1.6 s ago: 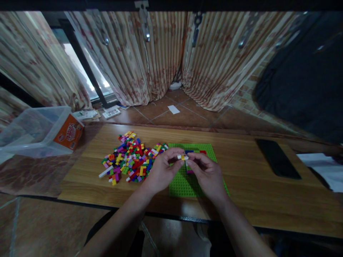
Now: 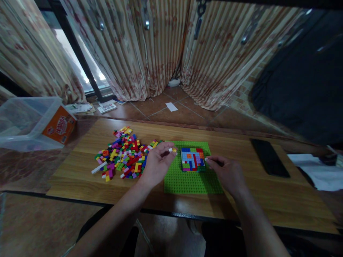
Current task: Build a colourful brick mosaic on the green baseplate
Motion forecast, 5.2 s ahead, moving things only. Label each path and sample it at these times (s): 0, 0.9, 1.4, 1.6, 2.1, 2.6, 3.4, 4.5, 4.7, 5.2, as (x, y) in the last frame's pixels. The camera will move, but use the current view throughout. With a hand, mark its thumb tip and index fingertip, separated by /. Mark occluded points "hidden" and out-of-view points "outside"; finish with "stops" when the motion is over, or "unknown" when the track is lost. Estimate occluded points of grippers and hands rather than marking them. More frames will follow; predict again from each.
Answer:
small yellow brick: (175, 151) (174, 152) (174, 152) (176, 152) (182, 157) (183, 161) (200, 154) (203, 162) stops
narrow white brick: (170, 150) (171, 151) (171, 151) (172, 153) (177, 156) (180, 159) (174, 157) (175, 157) (176, 158) (178, 158)
left hand: (177, 152)/(176, 147) (177, 154)/(176, 148) (177, 155)/(176, 148) (177, 156)/(177, 148) (182, 160)/(184, 153) (184, 164)/(187, 157) (180, 160)/(181, 155) (178, 161)/(181, 157) (181, 162)/(182, 157) (184, 164)/(184, 156)
right hand: (207, 159)/(205, 161) (202, 159)/(203, 161) (203, 155)/(202, 162) (202, 156)/(202, 161) (206, 152)/(204, 157) (185, 163)/(182, 162) (202, 155)/(201, 154) (201, 161)/(202, 161) (199, 161)/(202, 163) (205, 154)/(205, 160)

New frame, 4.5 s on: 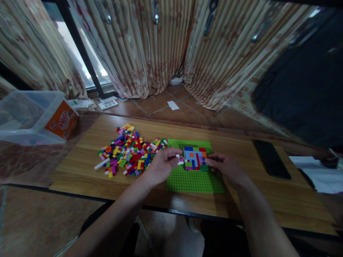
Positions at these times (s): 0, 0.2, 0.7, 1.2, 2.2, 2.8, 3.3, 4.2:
small magenta brick: (181, 159) (182, 157) (184, 158) (187, 160) (205, 160) (201, 161) (199, 162) hidden
left hand: (182, 160)/(184, 155) (184, 161)/(186, 156) (187, 163)/(187, 154) (188, 163)/(189, 154) (182, 161)/(184, 154) (183, 162)/(187, 156) (186, 162)/(188, 156) (188, 159)/(187, 154)
right hand: (204, 160)/(205, 160) (202, 160)/(205, 162) (208, 154)/(209, 159) (188, 162)/(185, 162) (209, 160)/(205, 161) (202, 162)/(201, 164) (200, 162)/(202, 164) (194, 161)/(189, 162)

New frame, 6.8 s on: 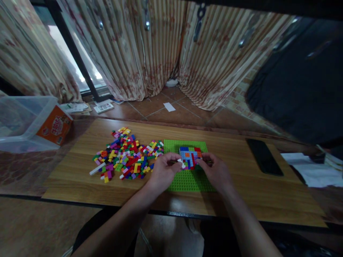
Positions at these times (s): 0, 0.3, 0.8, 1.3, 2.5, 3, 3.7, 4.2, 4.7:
narrow white brick: (181, 162) (186, 165) (193, 169) (202, 166) (200, 164) (200, 164) stops
left hand: (184, 164)/(183, 160) (188, 167)/(186, 166) (198, 173)/(195, 171) (188, 169)/(192, 168) (192, 180)/(198, 167) (192, 179)/(198, 167) (155, 150)/(160, 143) (146, 155)/(152, 145) (146, 157)/(152, 153)
right hand: (197, 158)/(199, 158) (204, 157)/(204, 155) (196, 171)/(193, 173) (206, 167)/(202, 169) (201, 160)/(200, 163) (200, 161)/(200, 165) (204, 157)/(205, 152) (186, 167)/(189, 153) (189, 166)/(193, 152)

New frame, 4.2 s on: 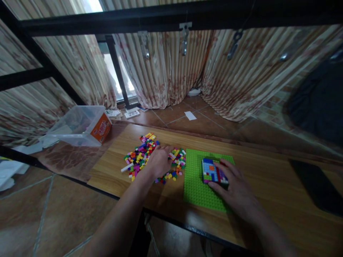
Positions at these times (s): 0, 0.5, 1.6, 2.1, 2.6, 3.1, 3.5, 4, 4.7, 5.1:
handful of mixed bricks: hidden hidden (198, 160) (201, 169) (203, 170) (203, 168) (203, 168) (204, 168) (201, 171) (201, 165)
narrow white brick: hidden hidden (193, 156) (198, 162) (199, 163) (193, 158) (194, 158) (196, 159) (198, 164) (192, 159)
left hand: (169, 160)/(174, 152) (169, 162)/(174, 159) (200, 164)/(196, 162) (204, 166)/(200, 170) (208, 165)/(202, 171) (199, 161)/(197, 163) (200, 162)/(197, 164) (199, 161)/(199, 165) (204, 166)/(200, 169) (196, 161)/(193, 164)
right hand: (210, 180)/(213, 165) (213, 180)/(217, 165) (206, 170)/(203, 164) (204, 164)/(199, 168) (207, 160)/(202, 166) (209, 162)/(203, 163) (199, 163)/(199, 169) (205, 161)/(200, 164) (203, 159)/(200, 165) (196, 161)/(195, 165)

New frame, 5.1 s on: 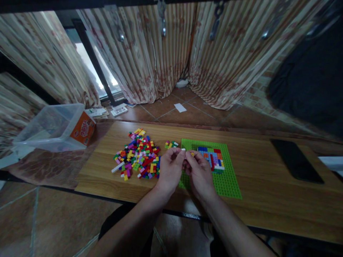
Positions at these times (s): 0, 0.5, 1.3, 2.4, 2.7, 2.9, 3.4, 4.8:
handful of mixed bricks: (192, 155) (186, 159) hidden hidden hidden hidden hidden hidden
narrow white brick: (183, 150) (163, 142) (132, 138) (230, 168) (221, 170) stops
left hand: (187, 152)/(185, 155) (166, 142)/(166, 145) (135, 134)/(134, 137) (197, 165)/(201, 165) (202, 168)/(206, 167) (205, 171)/(211, 166) (209, 177)/(219, 168) (170, 153)/(180, 140)
right hand: (187, 151)/(187, 156) (185, 151)/(185, 154) (157, 154)/(151, 156) (236, 169)/(230, 168) (225, 171)/(221, 170) (223, 170)/(220, 169) (222, 169)/(223, 170) (205, 168)/(208, 150)

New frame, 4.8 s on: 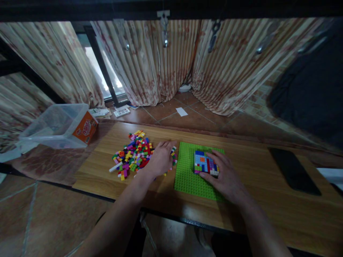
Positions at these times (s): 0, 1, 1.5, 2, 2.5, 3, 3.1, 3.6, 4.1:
left hand: (167, 155)/(178, 144) (181, 166)/(182, 158) (165, 161)/(169, 160) (127, 143)/(130, 141) (131, 146)/(133, 146) (132, 144)/(135, 147) (133, 144)/(135, 147) (134, 150)/(137, 147) (141, 141)/(147, 135)
right hand: (200, 173)/(204, 155) (205, 172)/(207, 157) (206, 171)/(209, 157) (206, 172)/(209, 158) (206, 172)/(209, 157) (205, 172)/(208, 157) (205, 171)/(208, 157) (205, 172)/(208, 157) (207, 163)/(210, 153)

